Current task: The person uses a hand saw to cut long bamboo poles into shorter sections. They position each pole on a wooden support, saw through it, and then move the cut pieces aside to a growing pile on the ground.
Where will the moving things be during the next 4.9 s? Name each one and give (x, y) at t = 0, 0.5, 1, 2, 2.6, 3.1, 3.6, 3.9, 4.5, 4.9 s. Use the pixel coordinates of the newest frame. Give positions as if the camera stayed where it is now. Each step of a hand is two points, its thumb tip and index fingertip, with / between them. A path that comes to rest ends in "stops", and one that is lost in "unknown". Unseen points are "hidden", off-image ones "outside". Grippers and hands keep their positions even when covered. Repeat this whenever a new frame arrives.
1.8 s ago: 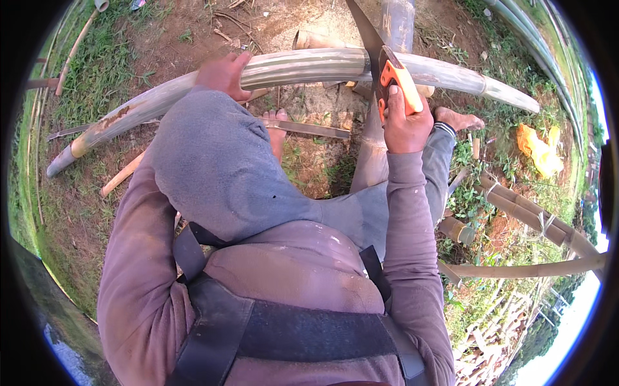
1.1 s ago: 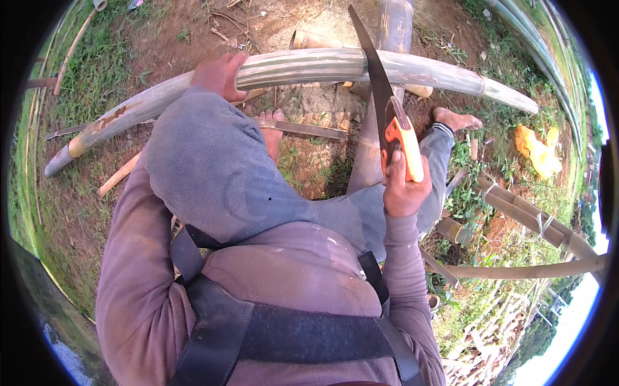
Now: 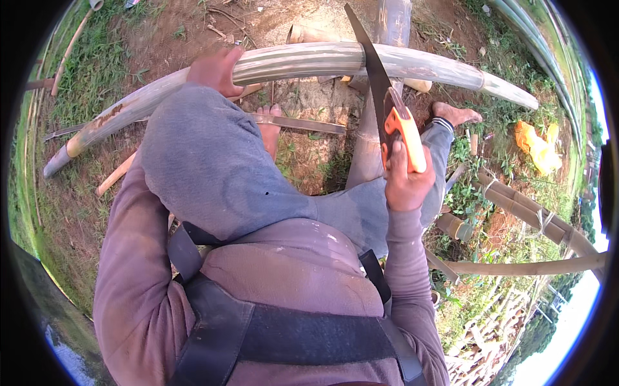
hand saw with orange handle: (382, 92) (379, 74) (376, 59) (376, 69) (371, 55) (393, 107) (398, 124) (376, 65) (373, 59) (374, 53)
right hand: (394, 143)/(398, 141) (396, 122)/(398, 124) (387, 98)/(391, 100) (384, 122)/(387, 125) (382, 87)/(392, 81) (426, 154)/(430, 136) (426, 177)/(433, 156) (392, 103)/(399, 92) (387, 95)/(394, 86) (385, 92)/(393, 83)

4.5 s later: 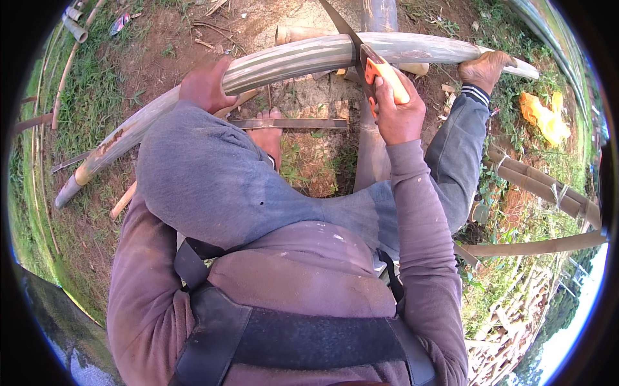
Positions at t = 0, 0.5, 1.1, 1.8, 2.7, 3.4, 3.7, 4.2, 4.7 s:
hand saw with orange handle: (362, 53) (362, 47) (363, 49) (365, 71) (374, 73) (375, 54) (392, 117) (402, 128) (404, 108)
pale striped bamboo pole: (253, 69) (254, 71) (252, 70) (245, 74) (246, 74) (239, 74) (232, 80) stops
right hand: (382, 88)/(388, 77) (379, 86)/(386, 74) (379, 86)/(385, 74) (388, 115)/(395, 101) (384, 121)/(393, 105) (367, 89)/(378, 78) (391, 164)/(406, 144) (398, 174)/(412, 154) (396, 150)/(409, 132)

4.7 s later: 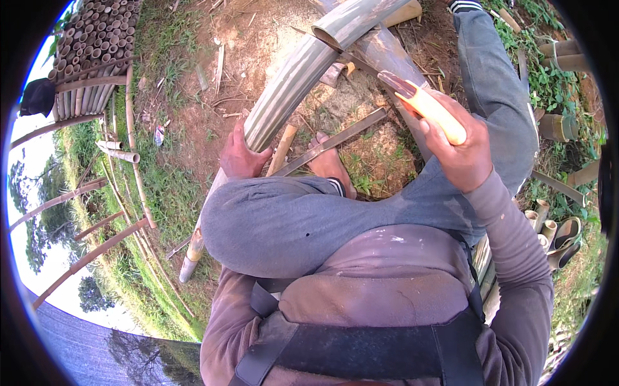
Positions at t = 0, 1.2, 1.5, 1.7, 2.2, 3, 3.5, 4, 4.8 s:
hand saw with orange handle: (377, 75) (356, 86) (355, 104) stops
pale striped bamboo pole: (260, 130) (249, 144) (225, 194) (221, 216) (228, 203) (273, 301) (272, 298) (277, 310) hidden
short pale bamboo section: (366, 14) (366, 14) (366, 14) (366, 14) (366, 14) (366, 14) (366, 14) (366, 14) outside
left hand: (267, 148)/(239, 121) (262, 155)/(233, 130) (257, 162)/(222, 148) (201, 236)/(201, 242) (210, 232)/(214, 212) (258, 303)/(257, 314) (279, 221)/(259, 220) (268, 256)/(252, 256) (307, 66)/(289, 25)
right hand: (416, 117)/(419, 89) (388, 125)/(394, 88) (332, 29)/(335, 33) (342, 22)/(346, 26) outside (254, 87)/(264, 90) (367, 126)/(373, 126) (368, 140)/(374, 135) (377, 128)/(382, 125)

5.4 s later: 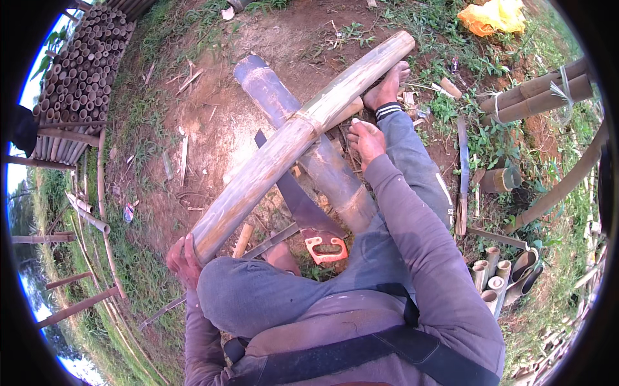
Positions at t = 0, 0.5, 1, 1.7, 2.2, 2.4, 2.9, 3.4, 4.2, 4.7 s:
hand saw with orange handle: (305, 207) (305, 207) (305, 207) (305, 207) (305, 207) (305, 207) (305, 207) (305, 207) (303, 204) (256, 220)
short pale bamboo section: (302, 132) (320, 100) hidden hidden hidden hidden hidden hidden hidden hidden
long thin dark measuring strip: (253, 253) (253, 253) (253, 253) (253, 253) (253, 253) (253, 253) (253, 253) (253, 253) (253, 253) (200, 252)
left hand: (210, 249)/(187, 236) (221, 227)/(194, 211) (91, 343)/(152, 104) (537, 211)/(592, 183) (336, 109)/(346, 88) (265, 147)/(276, 124) (259, 165)/(263, 139) (231, 207)/(226, 167) (254, 251)/(248, 236) (230, 243)/(222, 227)
right hand: (351, 118)/(352, 120) (290, 105)/(301, 100) unknown

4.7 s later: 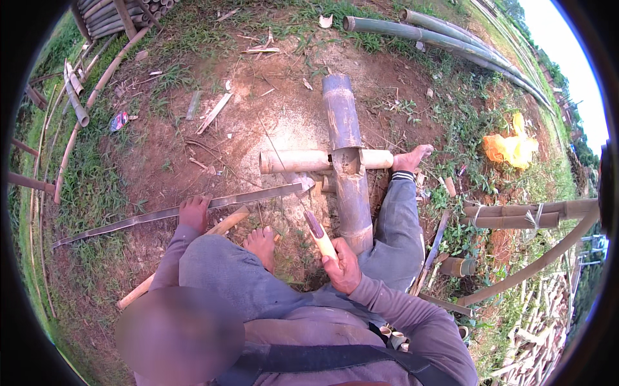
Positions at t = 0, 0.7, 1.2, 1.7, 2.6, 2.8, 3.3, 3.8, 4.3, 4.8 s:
hand saw with orange handle: (305, 207) (355, 37) (388, 62) (344, 27) (443, 187) (446, 200) (429, 213) stops
long green bamboo pole: (440, 41) (440, 41) (440, 41) (440, 41) (440, 41) (440, 41) (440, 41) (440, 55) (471, 80) (471, 108)
long thin dark measuring strip: (189, 208) (197, 201) (206, 197) (199, 196) (216, 198) stops
left hand: (209, 217)/(210, 197) (216, 214)/(206, 195) (235, 194)/(225, 175) (223, 201)/(211, 183) (258, 172)/(251, 156) (272, 154)/(269, 138) (365, 62)/(351, 54) (359, 35)/(352, 38) (388, 67)/(382, 70) (414, 134)/(403, 123)
right hand: (320, 257)/(324, 246) (366, 56)/(365, 52) (411, 100)/(407, 92) (352, 47)/(352, 44) (439, 211)/(447, 207) (438, 222)/(444, 220) (415, 167)/(426, 165) (428, 149)/(429, 151) (420, 147)/(429, 152) (431, 145)/(437, 154)

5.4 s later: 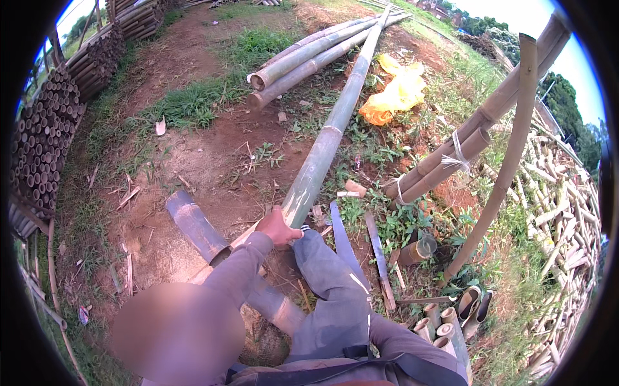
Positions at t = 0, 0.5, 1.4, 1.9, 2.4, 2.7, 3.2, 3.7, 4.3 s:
long green bamboo pole: (331, 135) (249, 161) (245, 231) (174, 278) (194, 287) (158, 279) (151, 331) (140, 343) (140, 338)
long thin dark measuring strip: (170, 344) (170, 344) (170, 344) (170, 344) (170, 344) (176, 348) (184, 353) (190, 356) (194, 373)
left hand: (296, 234)/(273, 213) (166, 326)/(140, 289) outside/(156, 385) outside/(121, 380) outside outside/(122, 374) outside/(131, 379) (124, 371)/(132, 365) (124, 366)/(134, 363)
right hand: (280, 192)/(298, 186) (358, 271)/(371, 262) (273, 178)/(277, 176) (183, 313)/(176, 310) (248, 177)/(245, 178) (165, 284)/(158, 267) (221, 315)/(213, 305) (238, 323)/(232, 317) (257, 319)/(253, 309)

